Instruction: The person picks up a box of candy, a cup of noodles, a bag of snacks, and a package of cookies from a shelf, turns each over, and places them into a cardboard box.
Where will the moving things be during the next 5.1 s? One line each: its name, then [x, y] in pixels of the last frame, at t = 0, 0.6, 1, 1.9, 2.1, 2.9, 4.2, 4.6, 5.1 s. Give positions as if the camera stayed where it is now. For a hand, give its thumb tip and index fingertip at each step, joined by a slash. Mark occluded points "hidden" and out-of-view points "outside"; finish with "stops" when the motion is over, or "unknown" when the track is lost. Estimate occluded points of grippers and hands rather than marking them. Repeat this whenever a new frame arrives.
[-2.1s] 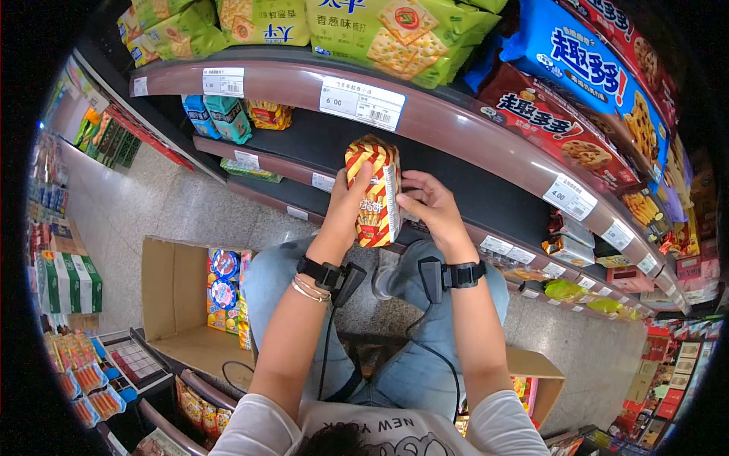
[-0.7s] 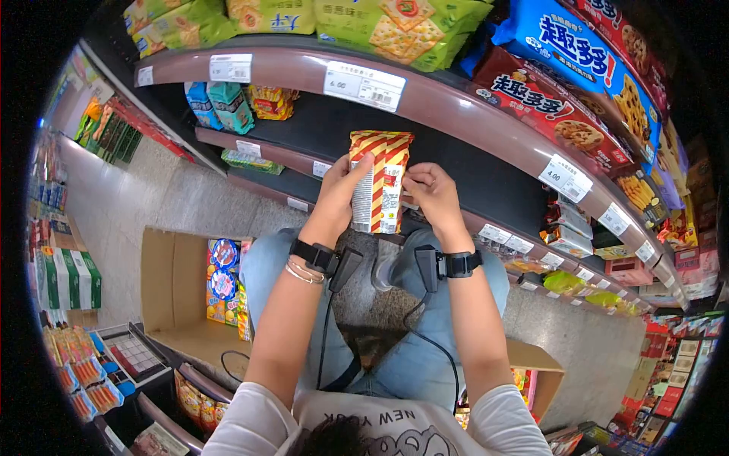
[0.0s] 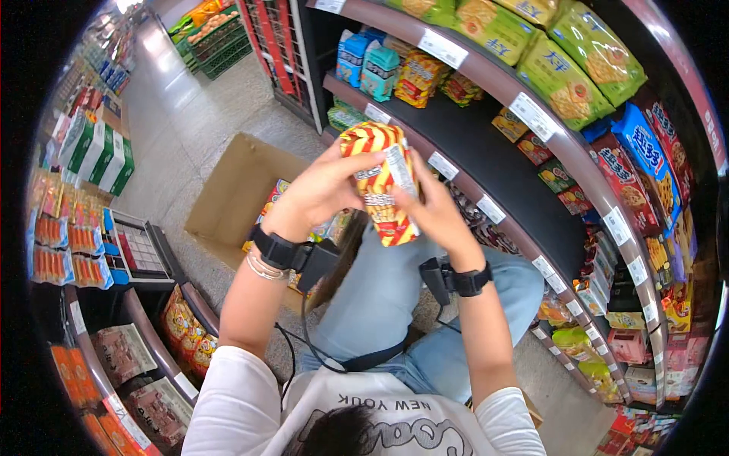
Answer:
red and cream striped biscuit bag: [382, 182] [267, 196] [284, 195] [317, 215] [322, 215] [325, 216] [322, 213] [328, 211] [347, 223]
left hand: [383, 155]/[391, 137] [277, 184]/[263, 185] [281, 187]/[281, 188] [309, 218]/[308, 214] [320, 212]/[318, 200] [317, 209]/[323, 201] [323, 246]/[332, 240] [324, 223]/[327, 218] [216, 209]/[207, 201]
right hand: [390, 191]/[407, 150] [274, 224]/[290, 190] [300, 213]/[300, 190] [315, 205]/[317, 202] [313, 196]/[310, 193] [319, 196]/[313, 192] [324, 198]/[317, 194] [321, 189]/[315, 185] [329, 163]/[328, 148]

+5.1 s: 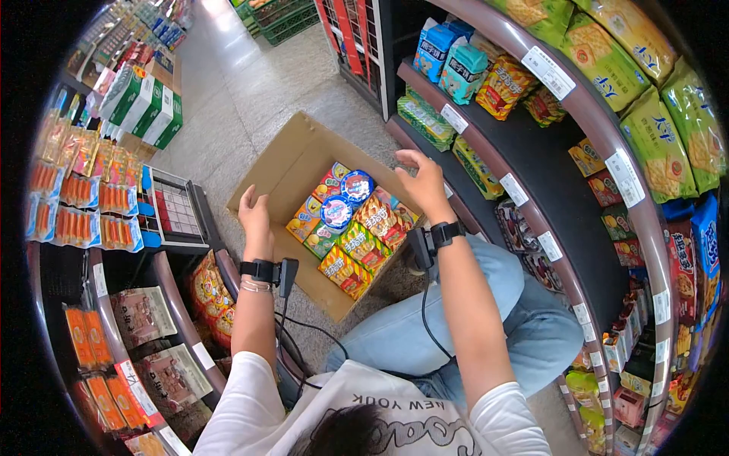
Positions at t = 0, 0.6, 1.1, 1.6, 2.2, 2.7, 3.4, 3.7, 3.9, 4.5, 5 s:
yellow and orange striped biscuit bag: [505, 87] [505, 87] [505, 87] [505, 87] [505, 87] [505, 87] [507, 113] [504, 116] [506, 120] [509, 171] [449, 204]
left hand: [263, 195]/[254, 184] [274, 201]/[267, 194] [279, 201]/[266, 203] [282, 201]/[273, 199] [464, 128]/[465, 121] [490, 106]/[483, 99] [506, 95]/[506, 88] [506, 100]/[505, 90] [500, 104]/[494, 95] [496, 153]/[484, 155] [438, 190]/[423, 176]
right hand: [398, 169]/[399, 152] [407, 188]/[404, 178] [412, 200]/[414, 196] [414, 210]/[416, 200] [485, 158]/[483, 146] [517, 140]/[513, 126] [506, 119]/[509, 108] [511, 122]/[515, 113] [521, 125]/[522, 119] [531, 187]/[527, 163] [478, 204]/[468, 186]

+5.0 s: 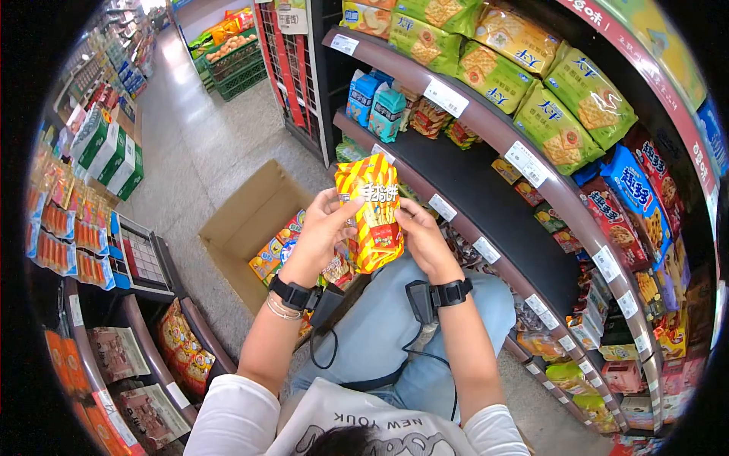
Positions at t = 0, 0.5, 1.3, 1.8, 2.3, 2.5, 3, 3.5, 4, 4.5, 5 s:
yellow and orange striped biscuit bag: [371, 212] [318, 223] [268, 240] [281, 252] [270, 267] [274, 274] [274, 291] [272, 288] hidden hidden hidden
left hand: [358, 199]/[349, 195] [297, 207]/[302, 208] [280, 236]/[253, 212] [283, 263]/[273, 236] [278, 251]/[249, 245] [279, 257]/[255, 255] [269, 269]/[261, 269] [264, 267]/[259, 269] [286, 207]/[289, 207] [364, 135]/[367, 136] [376, 115]/[371, 107]
right hand: [397, 211]/[388, 199] [343, 215]/[336, 204] [263, 250]/[269, 238] [297, 228]/[299, 221] [295, 225]/[295, 223] [297, 223]/[297, 221] [297, 228]/[296, 226] [300, 234]/[297, 233] [304, 206]/[303, 200] [379, 158]/[373, 152] [392, 137]/[398, 130]

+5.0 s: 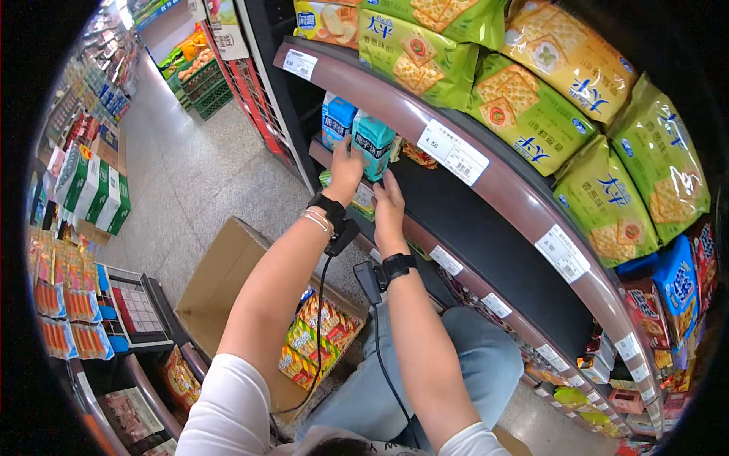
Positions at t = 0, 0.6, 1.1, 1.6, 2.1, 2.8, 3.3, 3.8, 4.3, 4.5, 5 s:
teal koala biscuit bag: [372, 145] [379, 148] [338, 221] [328, 356] [305, 368] [242, 292] [264, 269] [281, 274] [279, 275] [281, 272] [270, 283]
left hand: [357, 150]/[351, 138] [364, 148]/[360, 148] [307, 211]/[313, 215] [300, 357]/[304, 352] [316, 385]/[312, 352] [241, 310]/[225, 271] [264, 288]/[250, 259] [271, 277]/[268, 264] [266, 283]/[269, 274] [265, 288]/[267, 278] [186, 253]/[189, 235]
right hand: [378, 185]/[387, 170] [385, 171]/[392, 161] [363, 241]/[366, 216] [342, 380]/[350, 339] [325, 404]/[330, 371] [245, 308]/[254, 283] [269, 265]/[268, 256] [274, 255]/[272, 249] [275, 258]/[272, 254] [278, 261]/[276, 255] [292, 273]/[292, 263]

